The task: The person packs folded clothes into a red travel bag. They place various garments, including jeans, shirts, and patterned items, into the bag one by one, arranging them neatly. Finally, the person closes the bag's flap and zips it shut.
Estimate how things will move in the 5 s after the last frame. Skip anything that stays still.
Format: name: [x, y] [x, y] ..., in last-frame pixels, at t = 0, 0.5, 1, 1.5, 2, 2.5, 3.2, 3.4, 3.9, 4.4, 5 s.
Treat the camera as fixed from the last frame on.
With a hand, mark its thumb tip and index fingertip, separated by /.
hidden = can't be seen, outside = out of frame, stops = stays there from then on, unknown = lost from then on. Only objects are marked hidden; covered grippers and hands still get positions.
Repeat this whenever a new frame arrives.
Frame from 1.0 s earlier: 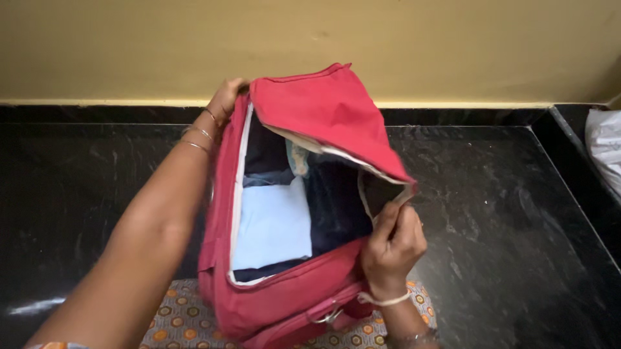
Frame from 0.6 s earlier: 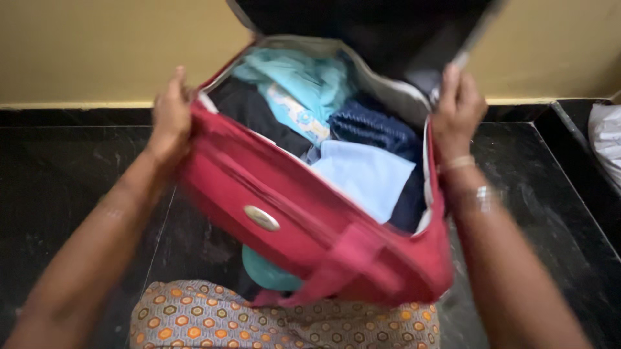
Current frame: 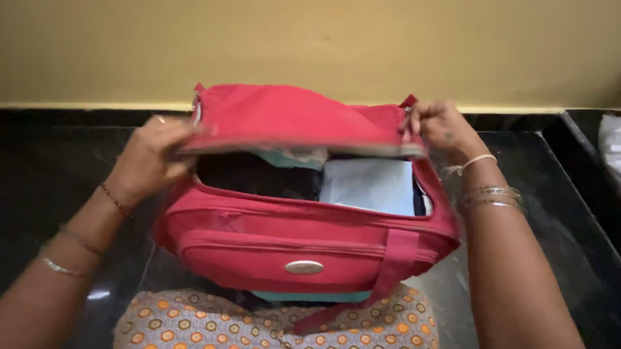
red travel bag: [307, 194] [317, 197] [307, 201] [310, 202] [309, 203] [314, 204] stops
left hand: [193, 157]/[203, 133] [222, 204]/[235, 196] [170, 98]/[184, 104] [184, 112]/[190, 113] [195, 120]/[205, 113] [195, 102]/[200, 106] [183, 97]/[195, 101] [192, 103]/[200, 104] [208, 146]/[205, 132] [200, 160]/[201, 147] [195, 107]/[206, 107]
right hand: [415, 124]/[412, 124] [231, 181]/[238, 141] [178, 113]/[178, 102] [179, 113]/[184, 105] [190, 107]/[195, 96] [183, 117]/[185, 118] [178, 126]/[186, 127] [184, 120]/[187, 119] [194, 109]/[203, 103] [188, 96]/[200, 97] [178, 105]/[190, 103]

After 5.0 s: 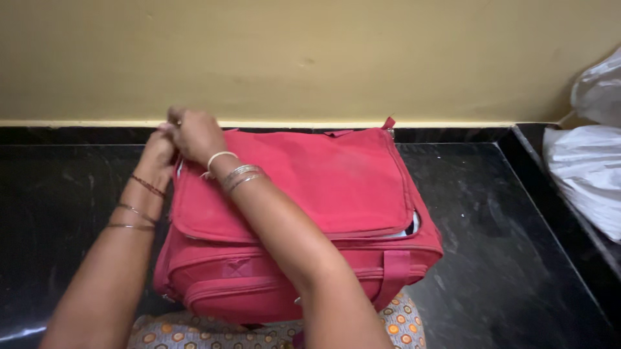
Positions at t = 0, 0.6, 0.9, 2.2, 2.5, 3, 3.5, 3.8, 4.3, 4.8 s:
red travel bag: [301, 219] [299, 220] [300, 222] [307, 225] [305, 225] [302, 227] [305, 231] stops
left hand: [177, 124]/[188, 124] [188, 125]/[193, 131] [192, 141]/[188, 132] [212, 263]/[206, 251] [212, 264]/[207, 251] [427, 232]/[422, 219] [433, 236]/[426, 232] [432, 247]/[425, 242] [429, 248]/[424, 243] [285, 270]/[255, 234]
right hand: [162, 124]/[174, 122] [184, 283]/[191, 267] [207, 267]/[218, 256] [366, 242]/[373, 239] [443, 220]/[452, 216] [443, 221]/[444, 217] [432, 195]/[440, 193] [411, 144]/[416, 143] [402, 141]/[412, 141] [376, 151]/[405, 121]

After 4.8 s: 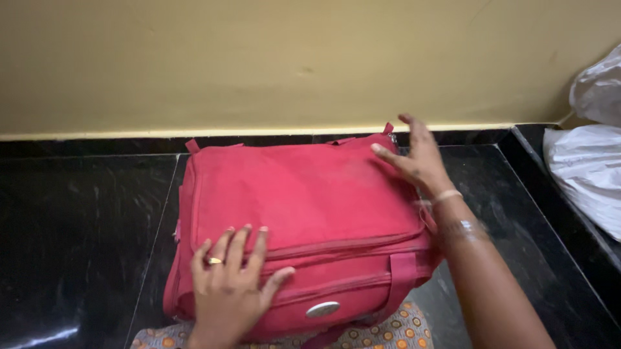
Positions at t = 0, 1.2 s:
red travel bag: [303, 231] [331, 226]
left hand: [290, 267]/[259, 233] [272, 153]/[256, 158]
right hand: [374, 149]/[401, 118] [409, 226]/[432, 234]

